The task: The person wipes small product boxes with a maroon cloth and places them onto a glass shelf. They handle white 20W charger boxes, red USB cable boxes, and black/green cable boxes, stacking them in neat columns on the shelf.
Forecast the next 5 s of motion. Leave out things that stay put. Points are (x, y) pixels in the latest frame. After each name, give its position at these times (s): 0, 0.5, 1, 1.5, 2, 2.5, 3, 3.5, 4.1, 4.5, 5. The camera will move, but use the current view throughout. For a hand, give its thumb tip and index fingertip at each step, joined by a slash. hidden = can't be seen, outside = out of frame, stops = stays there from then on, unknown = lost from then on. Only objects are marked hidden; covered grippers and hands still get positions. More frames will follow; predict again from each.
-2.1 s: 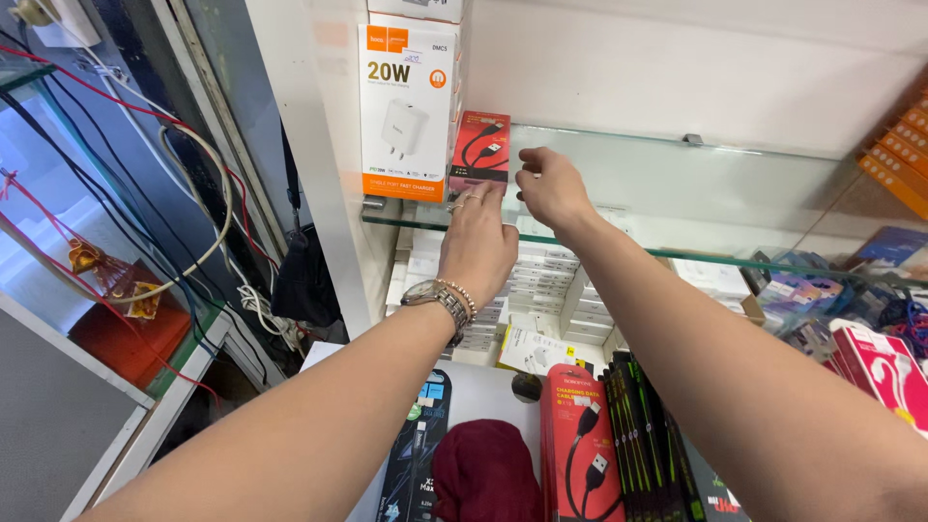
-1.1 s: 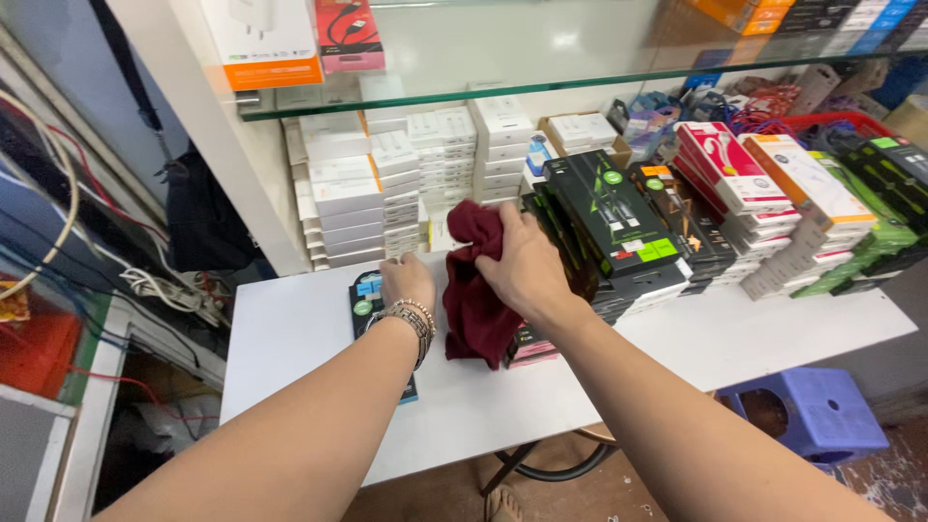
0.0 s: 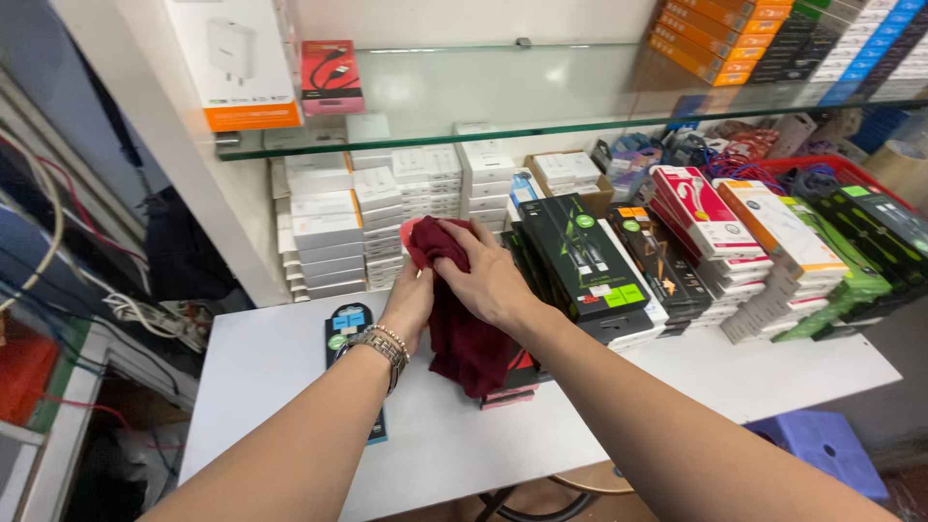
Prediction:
maroon cloth: (464, 326) (434, 317) (406, 286) (376, 288) (409, 357) (415, 375) (415, 375) (415, 375) (415, 375) (415, 375) (440, 308)
red USB cable box: (419, 249) (328, 260) (314, 262) (275, 267) (267, 259) (365, 132) (326, 50) (320, 41) stops
left hand: (429, 267)/(436, 256) (335, 239)/(324, 216) (339, 264)/(336, 239) (248, 219)/(264, 214) (227, 212)/(234, 207) (344, 127)/(307, 92) (346, 111)/(335, 83) (348, 127)/(326, 85) (362, 115)/(348, 74) (389, 235)/(388, 236) (387, 272)/(384, 282)
right hand: (439, 263)/(443, 217) (422, 287)/(431, 261) (364, 225)/(372, 197) (340, 320)/(346, 277) (391, 397)/(400, 346) (389, 200)/(384, 194) (349, 65)/(354, 84) (339, 98)/(347, 59) (377, 80)/(384, 34) (407, 227)/(415, 226) (443, 319)/(453, 272)

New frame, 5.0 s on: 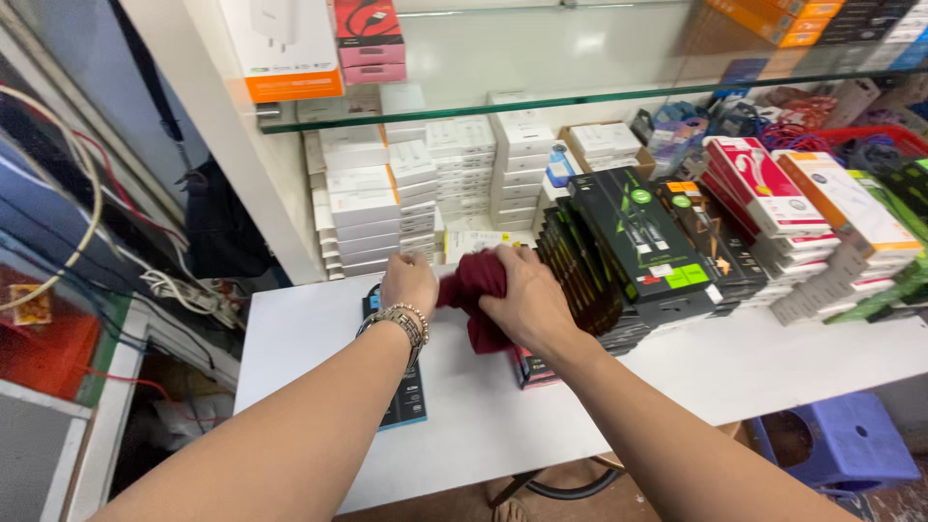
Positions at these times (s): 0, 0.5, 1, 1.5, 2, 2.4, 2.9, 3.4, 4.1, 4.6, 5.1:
maroon cloth: (476, 294) (508, 288) (508, 302) (484, 324) (460, 263) (474, 248) (449, 320) (454, 358) (445, 357) stops
red USB cable box: (532, 362) (527, 328) (512, 269) (421, 285) (383, 323) (380, 334) (313, 284) (338, 321) (422, 118) outside outside
left hand: (423, 257)/(419, 268) (494, 277)/(501, 282) (503, 268)/(517, 274) (410, 229)/(429, 231) (426, 284)/(429, 267) (425, 270)/(431, 257) (255, 258)/(283, 255) (277, 275)/(295, 286) (369, 104)/(352, 109) (366, 55)/(359, 50) (381, 81)/(365, 40)
right hand: (487, 308)/(496, 259) (529, 305)/(543, 243) (518, 290)/(539, 241) (478, 351)/(478, 297) (424, 215)/(422, 195) (443, 192)/(451, 181) (391, 269)/(410, 227) (428, 319)/(450, 283) (452, 178)/(445, 151) (416, 36)/(411, 40) (384, 56)/(389, 18)

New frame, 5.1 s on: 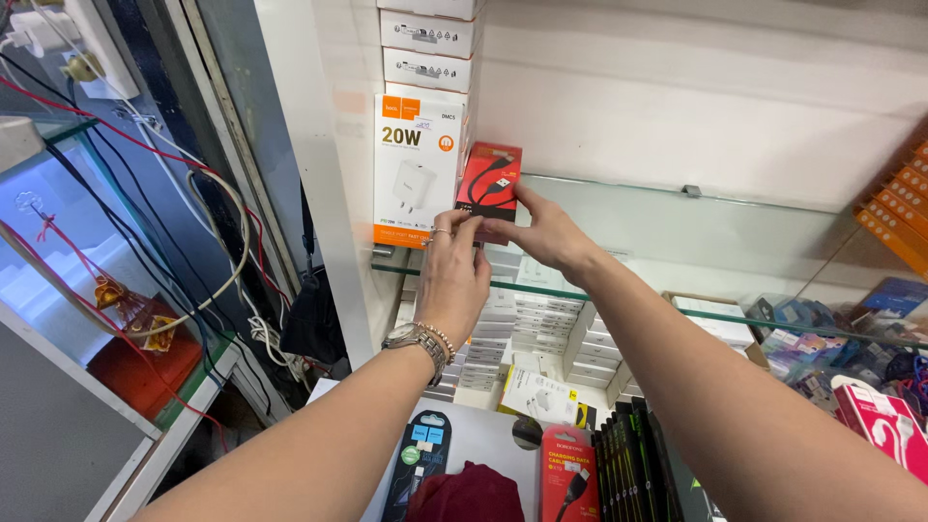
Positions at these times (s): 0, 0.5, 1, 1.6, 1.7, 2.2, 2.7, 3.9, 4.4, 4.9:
maroon cloth: (467, 497) (467, 497) (467, 497) outside outside outside (521, 519) (545, 473) (511, 515) (498, 450)
red USB cable box: (490, 177) (482, 171) (472, 192) stops
red USB cable box: (568, 479) (568, 479) (568, 479) (568, 479) (568, 476) (564, 462) (539, 425) (464, 460) (448, 408) (439, 444)
left hand: (481, 255)/(478, 219) (490, 260)/(483, 217) (512, 367)/(515, 354) (470, 416)/(465, 421) (485, 428)/(481, 437) (546, 417)/(537, 428) (533, 417)/(538, 422) (475, 414)/(484, 397) (397, 323)/(430, 333) (461, 358)/(475, 339)
right hand: (492, 230)/(510, 193) (493, 210)/(508, 176) (569, 327)/(555, 349) outside/(525, 489) outside/(565, 475) outside/(576, 518) (550, 509)/(578, 445) (535, 442)/(550, 391) outside/(500, 470) (486, 400)/(500, 373)

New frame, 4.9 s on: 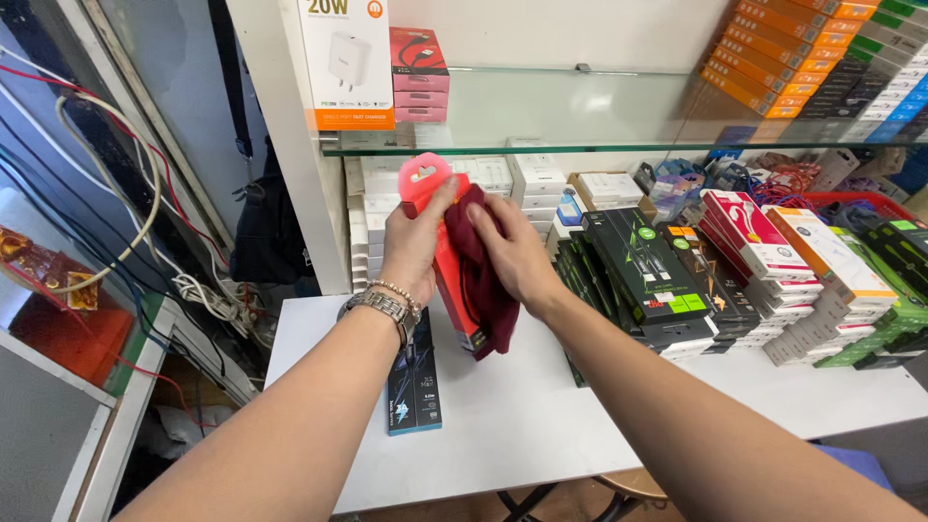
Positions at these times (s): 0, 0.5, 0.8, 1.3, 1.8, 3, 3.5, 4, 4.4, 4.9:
maroon cloth: (484, 276) (477, 288) (516, 294) (487, 351) (513, 265) (507, 359) stops
red USB cable box: (447, 258) (414, 266) (420, 283) (421, 252) (487, 285) (475, 126) (441, 35) (431, 19) (426, 22) (416, 36)
left hand: (451, 182)/(452, 181) (361, 255)/(390, 259) (318, 249)/(370, 260) (361, 182)/(398, 201) (472, 189)/(434, 210) (443, 122)/(405, 102) (443, 85)/(419, 61) (442, 92)/(435, 70) (442, 97)/(437, 83) (418, 210)/(417, 207)
right hand: (477, 214)/(478, 204) (492, 230)/(493, 216) (522, 211)/(518, 214) (479, 308)/(482, 288) (503, 199)/(472, 222) (476, 181)/(467, 168) (447, 48)/(455, 57) (445, 66)/(437, 50) (447, 51)/(443, 19) (452, 180)/(449, 188)

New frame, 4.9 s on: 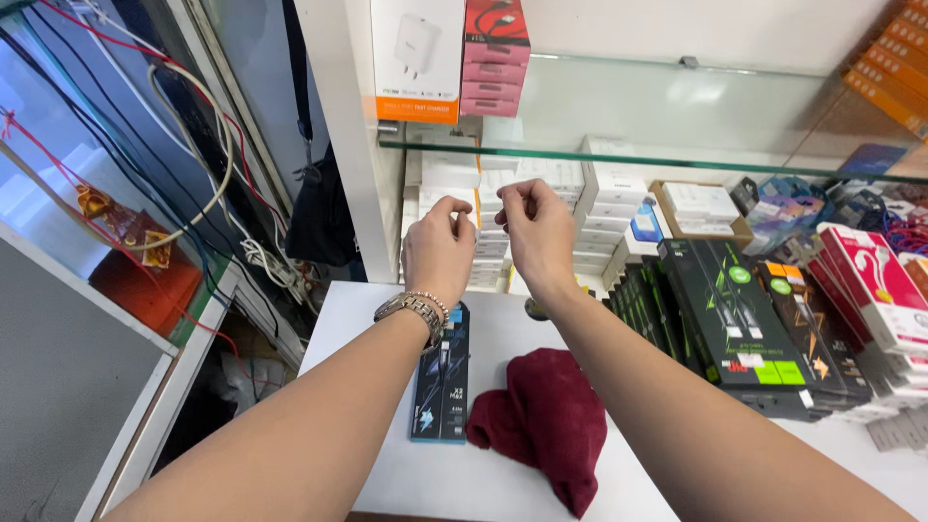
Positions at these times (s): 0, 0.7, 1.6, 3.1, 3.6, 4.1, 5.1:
maroon cloth: (544, 418) (540, 429) (542, 287) (525, 392) stops
black and blue cable box: (442, 377) (442, 331) (493, 322) (517, 192) (510, 29) (491, 4) (498, 16)
left hand: (464, 221)/(465, 216) (445, 336)/(446, 335) (520, 340)/(521, 308) (505, 176)/(485, 145) (496, 80)/(492, 56) (510, 74)/(505, 45) (506, 119)/(495, 120)
right hand: (507, 192)/(503, 199) (483, 391)/(496, 350) (572, 255)/(575, 243) (527, 276)/(516, 252) (533, 36)/(527, 51) (509, 41)/(512, 18) (510, 109)/(512, 98)

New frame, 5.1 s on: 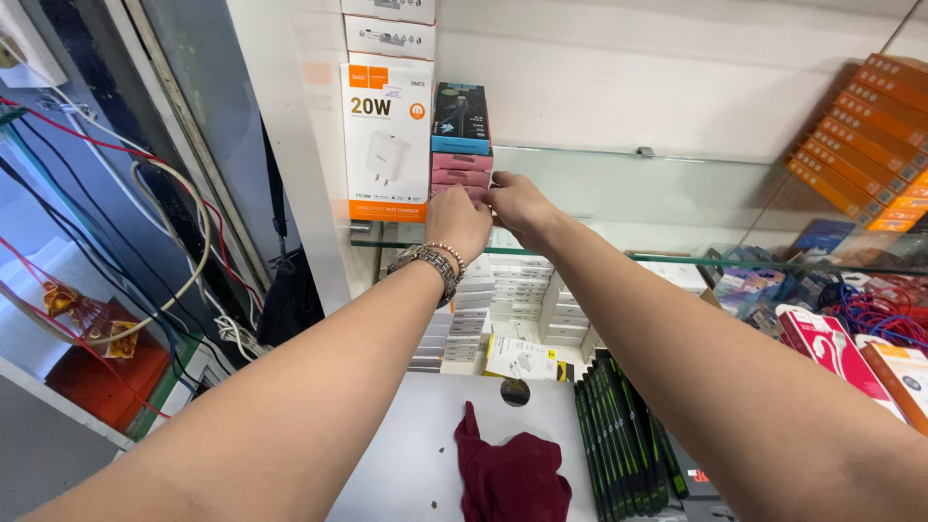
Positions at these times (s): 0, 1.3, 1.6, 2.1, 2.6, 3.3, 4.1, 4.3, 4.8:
maroon cloth: (512, 474) (512, 474) (512, 474) (510, 480) (482, 345) (483, 389) (530, 325) (543, 351) (550, 327)
black and green cable box: (684, 457) (707, 409) (597, 450) (423, 401) (487, 415) (425, 369) outside outside (564, 501)
left hand: (478, 204)/(468, 204) (630, 332)/(622, 351) (536, 372)/(536, 285) (414, 385)/(421, 375) (438, 321)/(504, 331) (392, 322)/(462, 334) (553, 362)/(557, 377) (555, 377)/(548, 382) (573, 347)/(549, 364)
right hand: (481, 195)/(485, 182) (713, 363)/(708, 339) (580, 367)/(568, 329) outside/(500, 452) (458, 342)/(475, 311) (508, 454)/(520, 405) (571, 313)/(567, 289) (581, 312)/(569, 302) (632, 275)/(588, 275)

